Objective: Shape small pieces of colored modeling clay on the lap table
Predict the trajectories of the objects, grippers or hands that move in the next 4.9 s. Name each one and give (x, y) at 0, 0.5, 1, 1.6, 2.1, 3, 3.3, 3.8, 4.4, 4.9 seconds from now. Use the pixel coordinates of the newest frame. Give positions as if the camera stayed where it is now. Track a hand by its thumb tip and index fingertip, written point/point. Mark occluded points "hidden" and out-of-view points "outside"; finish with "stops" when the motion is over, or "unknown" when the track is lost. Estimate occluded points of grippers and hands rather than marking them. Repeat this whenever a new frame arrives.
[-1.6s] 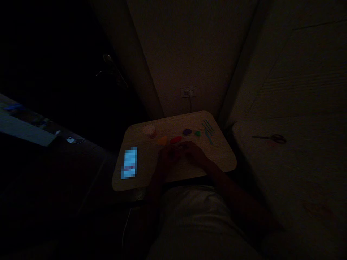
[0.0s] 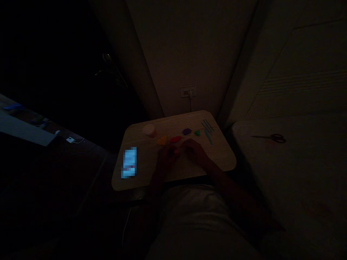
left hand: (179, 152)/(177, 149) (179, 151)/(178, 151) (171, 150)/(172, 149) (175, 152)/(176, 151) (179, 153)/(177, 149) stops
right hand: (186, 149)/(180, 148) (182, 151)/(179, 150) (183, 152)/(178, 150) (184, 152)/(178, 150) (183, 152)/(179, 147) (183, 151)/(181, 149) (185, 150)/(181, 147) (208, 140)/(214, 139) (210, 140)/(213, 142) (212, 139)/(212, 139)

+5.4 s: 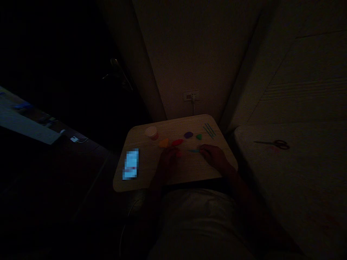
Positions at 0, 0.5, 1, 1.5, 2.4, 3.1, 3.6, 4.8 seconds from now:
teal plastic sculpting tool: (196, 151) (187, 151) (184, 152) (183, 152) (183, 153) (183, 154) (182, 154) (189, 153)
right hand: (201, 151)/(199, 150) (191, 157)/(189, 157) (182, 155)/(185, 155) (182, 158)/(185, 157) (182, 158)/(186, 157) (182, 157)/(186, 157) (182, 158)/(185, 157) (190, 156)/(192, 156)

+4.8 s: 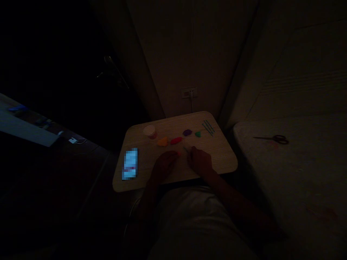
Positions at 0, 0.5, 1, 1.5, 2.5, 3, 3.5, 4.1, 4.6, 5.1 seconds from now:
teal plastic sculpting tool: (188, 151) (182, 157) (183, 156) (182, 157) (183, 155) (184, 153) (184, 154) (182, 156) (181, 157) (182, 155)
right hand: (189, 154)/(192, 154) (182, 160)/(183, 159) (185, 158)/(187, 158) (182, 161)/(183, 160) (184, 158)/(186, 160) (186, 156)/(187, 159) (186, 157)/(185, 154) (183, 158)/(183, 157) (181, 160)/(179, 159) (184, 157)/(181, 155)

